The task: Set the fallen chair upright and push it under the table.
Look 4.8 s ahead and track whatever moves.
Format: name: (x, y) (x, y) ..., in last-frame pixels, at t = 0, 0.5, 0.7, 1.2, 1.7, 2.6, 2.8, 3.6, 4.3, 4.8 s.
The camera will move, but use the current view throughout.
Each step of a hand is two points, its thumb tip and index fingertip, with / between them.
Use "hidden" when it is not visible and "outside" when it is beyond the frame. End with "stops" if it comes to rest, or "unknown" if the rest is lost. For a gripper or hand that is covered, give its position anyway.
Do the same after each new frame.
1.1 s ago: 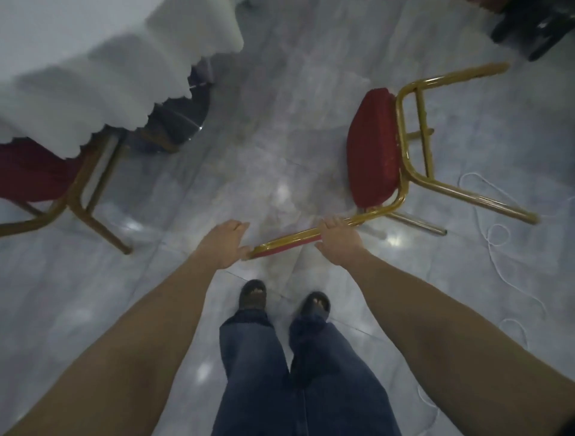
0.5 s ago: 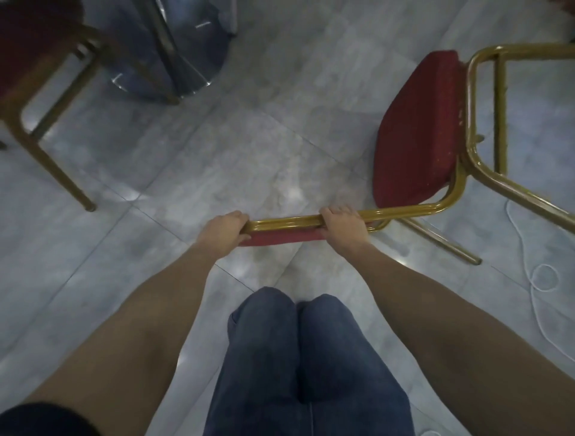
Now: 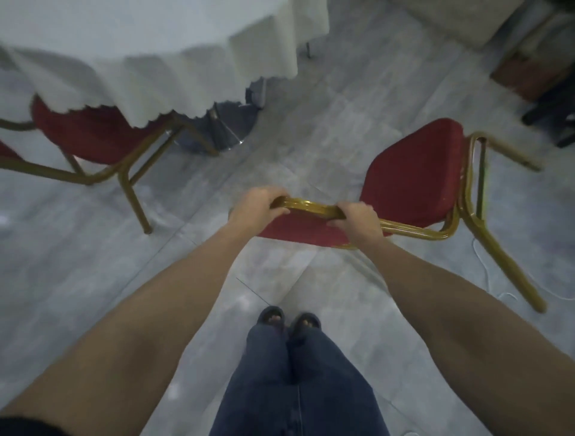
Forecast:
red padded chair with gold frame: (382, 207) (439, 188) (483, 220) (495, 267) (507, 277) (530, 315) (529, 285) outside outside (573, 89)
left hand: (288, 212)/(286, 199) (330, 89)/(317, 67) (412, 98)/(403, 60) (477, 227)/(483, 187) (445, 164)/(445, 135) (478, 298)/(458, 265) (496, 280)/(470, 253) outside outside (567, 130)/(565, 89)
right hand: (328, 222)/(337, 215) (429, 193)/(447, 192) (454, 235)/(471, 240) (457, 322)/(458, 323) (490, 320)/(518, 302) outside outside outside outside outside

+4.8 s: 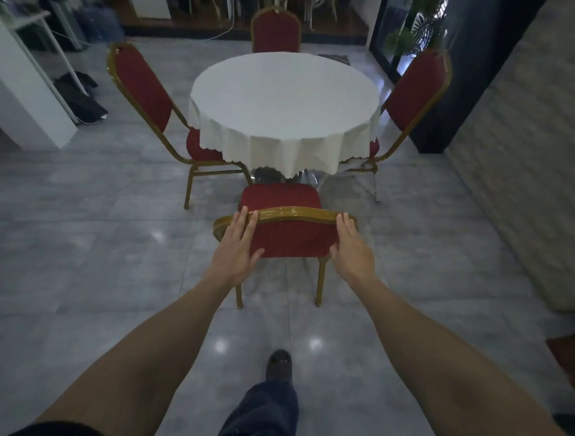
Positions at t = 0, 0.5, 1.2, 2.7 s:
red padded chair with gold frame: (283, 230) (291, 189) (293, 177) (292, 171)
left hand: (263, 247)/(253, 211) (275, 199)/(267, 169) (265, 165)/(263, 156) (271, 156)/(265, 150)
right hand: (336, 242)/(343, 212) (337, 195)/(343, 171) (331, 169)/(342, 171) (331, 161)/(338, 158)

